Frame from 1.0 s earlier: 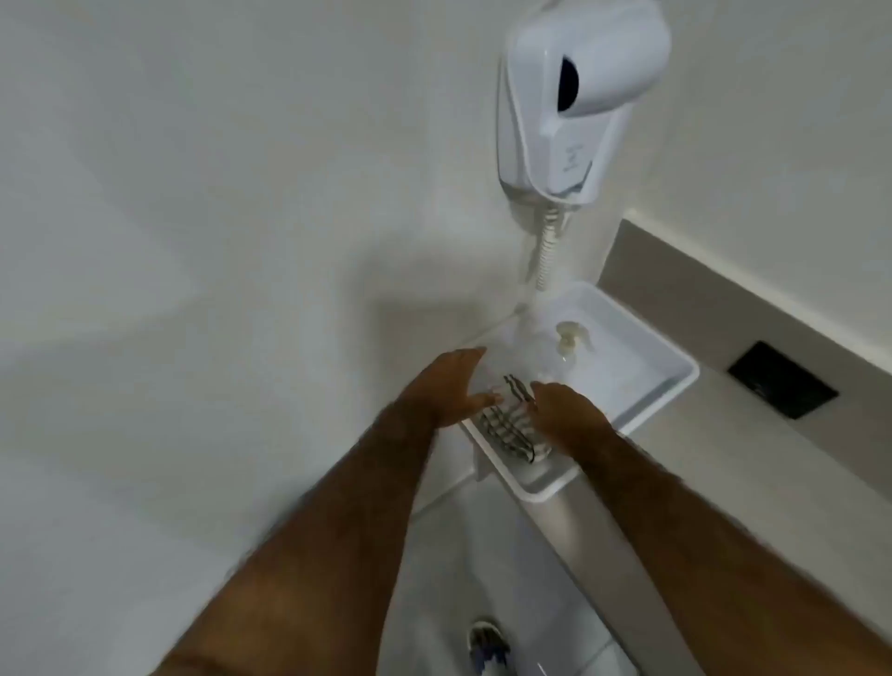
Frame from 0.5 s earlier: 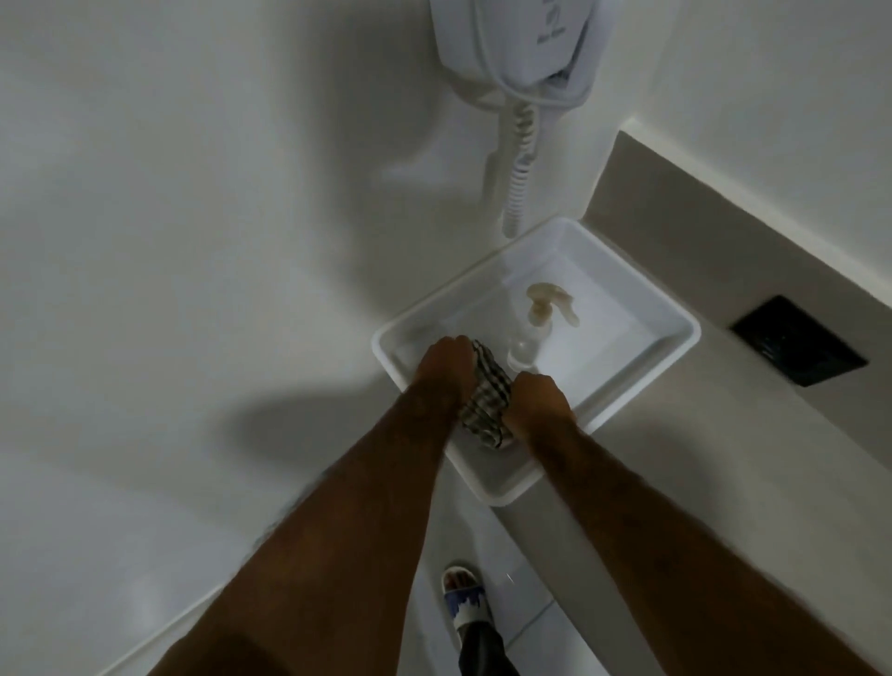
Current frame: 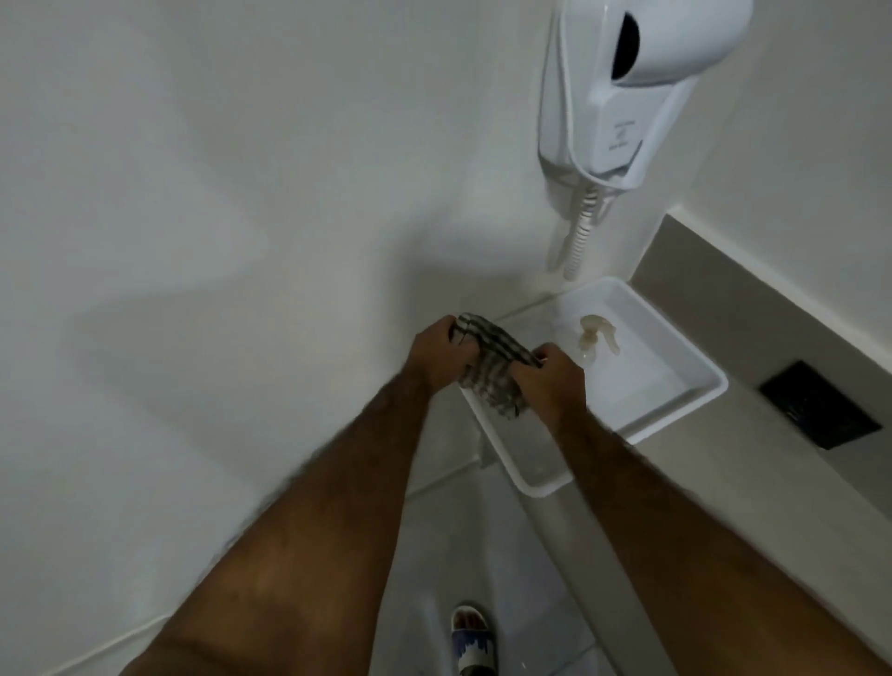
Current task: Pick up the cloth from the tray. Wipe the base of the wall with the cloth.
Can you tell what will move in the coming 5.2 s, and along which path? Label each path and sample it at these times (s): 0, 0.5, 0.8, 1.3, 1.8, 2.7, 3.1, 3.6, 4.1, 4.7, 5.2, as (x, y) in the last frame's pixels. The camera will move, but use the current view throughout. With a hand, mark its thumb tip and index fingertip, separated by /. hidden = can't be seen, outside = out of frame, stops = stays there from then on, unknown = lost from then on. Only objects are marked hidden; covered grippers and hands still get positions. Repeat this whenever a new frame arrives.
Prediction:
checkered cloth: (493, 364) (214, 425) (182, 527) (297, 576) (306, 572) (274, 577) (292, 565) (314, 551) (294, 563) (332, 543) (320, 550)
left hand: (475, 347)/(468, 347) (183, 428)/(195, 412) (153, 551)/(160, 527) (289, 587)/(287, 577) (303, 581)/(299, 575) (271, 579)/(271, 580) unknown
right hand: (514, 368)/(526, 364) (252, 409)/(268, 390) (213, 509)/(214, 500) (313, 564)/(311, 560) (315, 566)/(319, 557) (285, 515)/(276, 504) stops

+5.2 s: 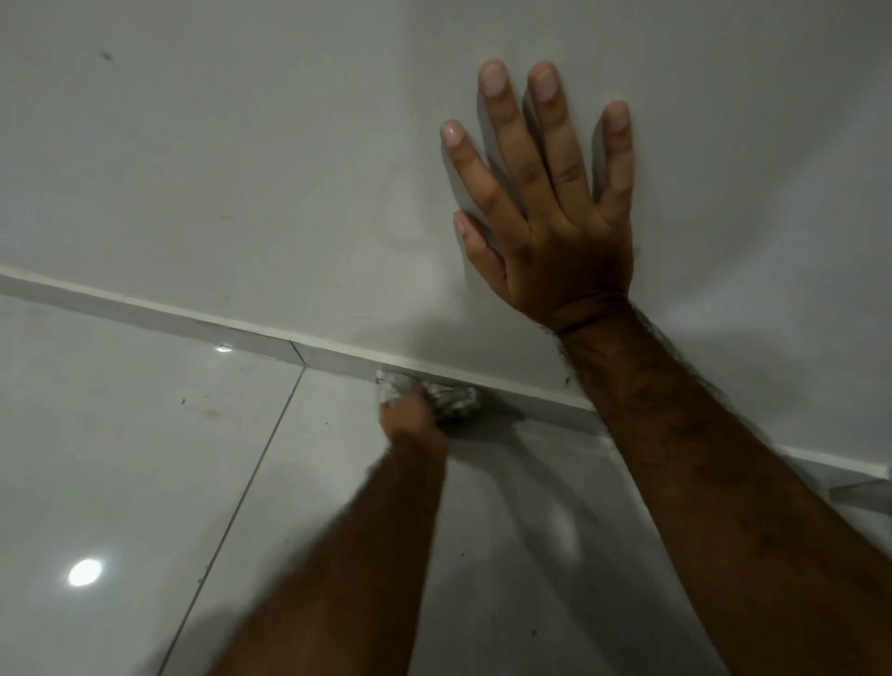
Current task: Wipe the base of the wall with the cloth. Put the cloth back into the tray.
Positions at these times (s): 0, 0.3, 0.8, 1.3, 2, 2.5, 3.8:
checkered cloth: (429, 397) (540, 425) (328, 368) (477, 406) (416, 332) outside hidden
left hand: (427, 392)/(419, 385) (526, 406)/(526, 400) (327, 361)/(316, 358) (466, 394)/(479, 386) (393, 332)/(400, 315) outside unknown
right hand: (483, 192)/(483, 107) (486, 191)/(484, 109) (491, 194)/(481, 111) (490, 192)/(469, 113) (451, 326)/(447, 326) outside unknown

